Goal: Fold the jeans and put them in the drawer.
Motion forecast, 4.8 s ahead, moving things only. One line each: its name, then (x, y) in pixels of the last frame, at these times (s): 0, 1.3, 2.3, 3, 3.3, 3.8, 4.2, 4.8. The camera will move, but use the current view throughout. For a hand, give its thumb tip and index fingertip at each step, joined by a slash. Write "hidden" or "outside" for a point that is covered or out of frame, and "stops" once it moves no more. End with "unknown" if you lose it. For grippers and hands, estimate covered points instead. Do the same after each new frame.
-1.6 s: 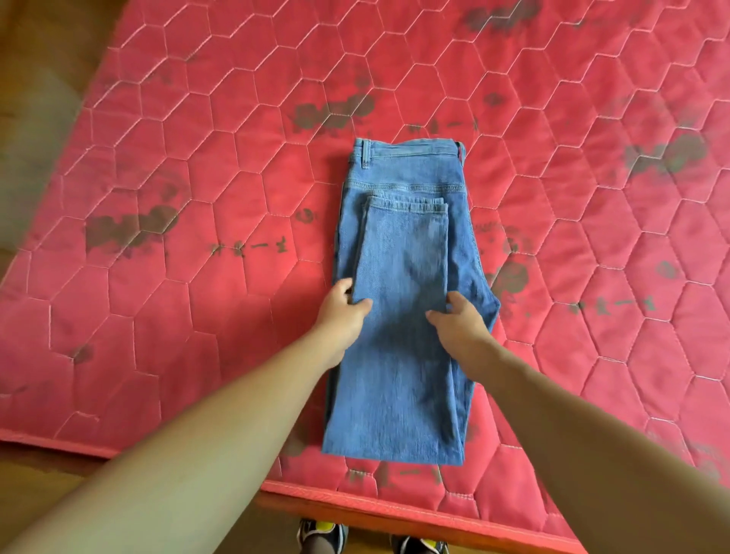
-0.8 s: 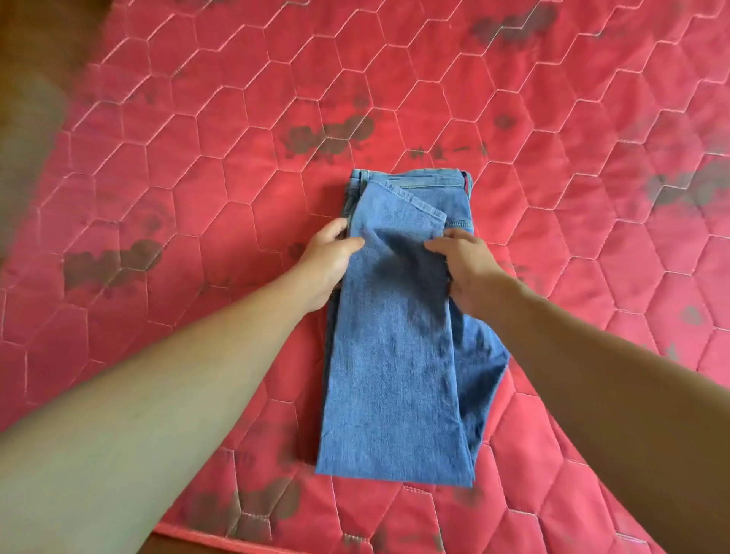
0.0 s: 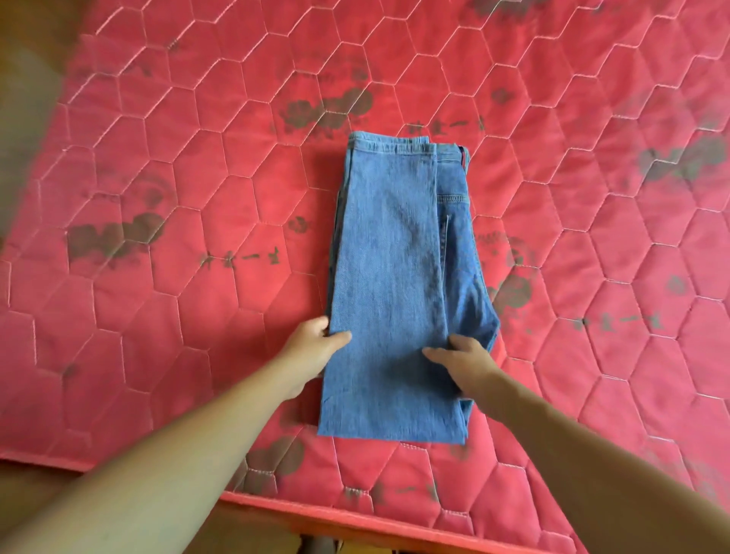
blue jeans: (401, 291) (404, 279) (405, 254) (401, 249) (402, 250) (410, 258) (417, 225) (403, 226)
left hand: (351, 334)/(351, 333) (323, 353)/(342, 332) (355, 284)/(329, 233) (377, 297)/(375, 253) (373, 303)/(374, 258) (354, 252)/(351, 236) (356, 173)/(354, 151) (388, 228)/(380, 185)
right hand: (425, 353)/(431, 356) (482, 362)/(448, 338) (462, 275)/(479, 244) (408, 300)/(423, 251) (411, 308)/(425, 260) (453, 261)/(462, 246) (478, 177)/(481, 163) (406, 219)/(424, 175)

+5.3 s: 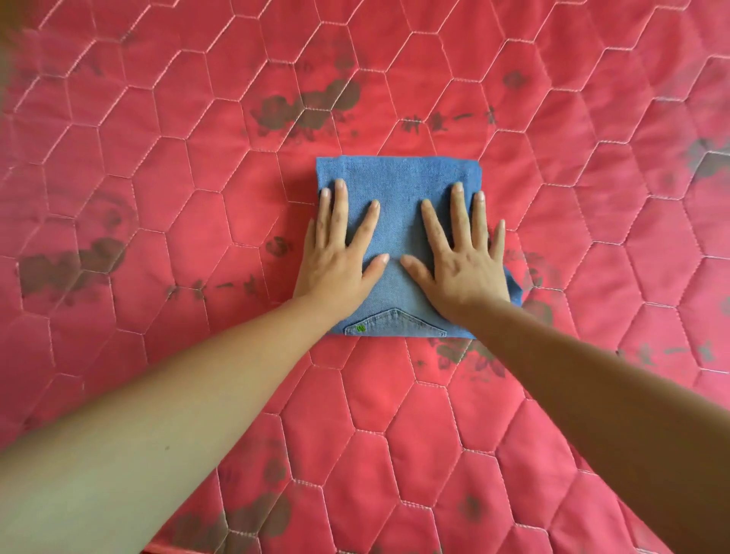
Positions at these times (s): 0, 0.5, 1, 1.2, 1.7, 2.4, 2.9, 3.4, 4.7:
blue jeans: (398, 246) (400, 254) (403, 388) (405, 397) (402, 386) (399, 537) (408, 290) (397, 338) (400, 332)
left hand: (380, 256)/(368, 206) (367, 304)/(349, 254) (343, 412)/(345, 372) (379, 341)/(382, 288) (389, 331)/(383, 276) (362, 469)/(358, 431) (344, 335)/(366, 272) (351, 362)/(348, 331) (346, 347)/(328, 296)
right hand: (404, 256)/(429, 206) (422, 306)/(446, 258) (439, 429)/(477, 354) (412, 353)/(444, 287) (399, 334)/(427, 279) (433, 479)/(445, 445) (491, 328)/(485, 273) (413, 377)/(417, 353) (440, 363)/(447, 323)

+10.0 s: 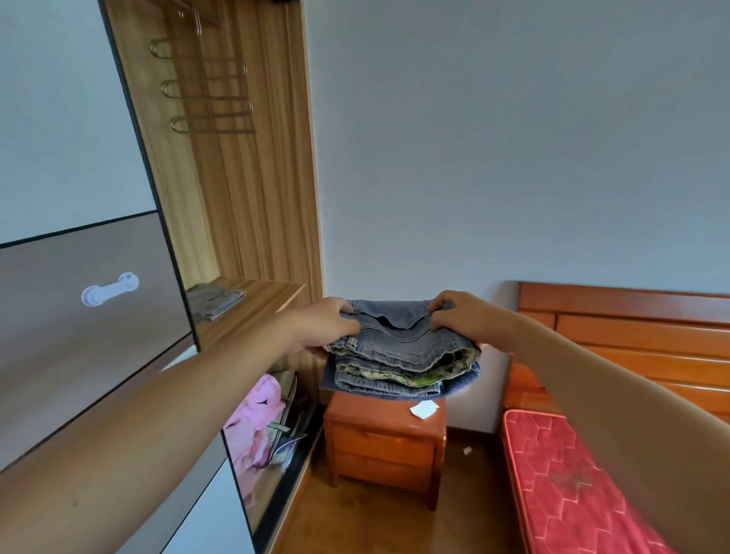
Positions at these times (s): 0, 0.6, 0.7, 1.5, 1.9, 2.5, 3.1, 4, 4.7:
blue jeans: (399, 347) (372, 280) (361, 272) (264, 266) (232, 275) (208, 294) (206, 303) (207, 294) (221, 284)
left hand: (360, 324)/(361, 318) (349, 270)/(350, 268) (339, 263)/(339, 261) (248, 265)/(241, 263) (218, 278)/(209, 272) (195, 300)/(188, 297) (198, 299)/(181, 300) (204, 301)/(191, 301) (232, 270)/(225, 277)
right hand: (429, 323)/(426, 316) (391, 268)/(389, 265) (376, 261)/(375, 258) (275, 256)/(269, 255) (241, 266)/(233, 264) (218, 286)/(210, 284) (204, 294)/(201, 289) (218, 292)/(219, 294) (265, 255)/(271, 256)

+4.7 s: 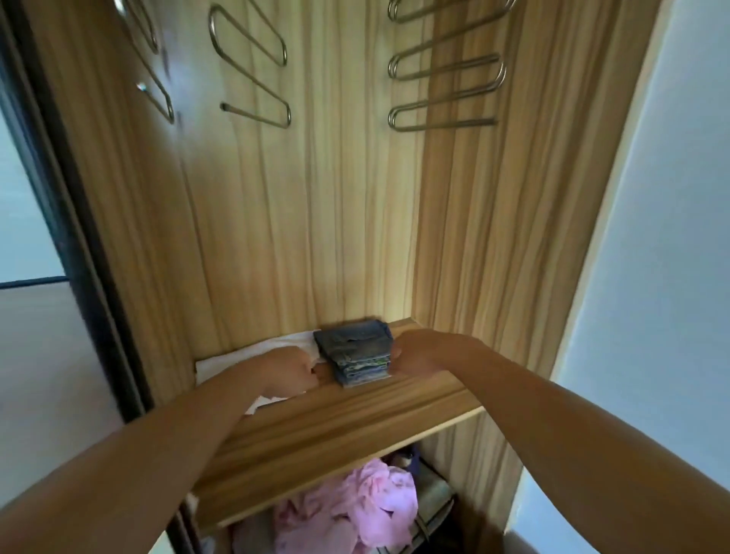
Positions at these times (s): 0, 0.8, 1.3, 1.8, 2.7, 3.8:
white and brown sliding wardrobe door: (46, 337) (46, 337) outside outside (169, 228) (358, 223)
left hand: (314, 376)/(307, 379) outside outside outside (302, 274)/(344, 169) (478, 266)/(515, 205)
right hand: (391, 366)/(404, 371) (165, 320)/(211, 313) outside (103, 229)/(8, 66) (447, 198)/(422, 105) (528, 178)/(581, 142)

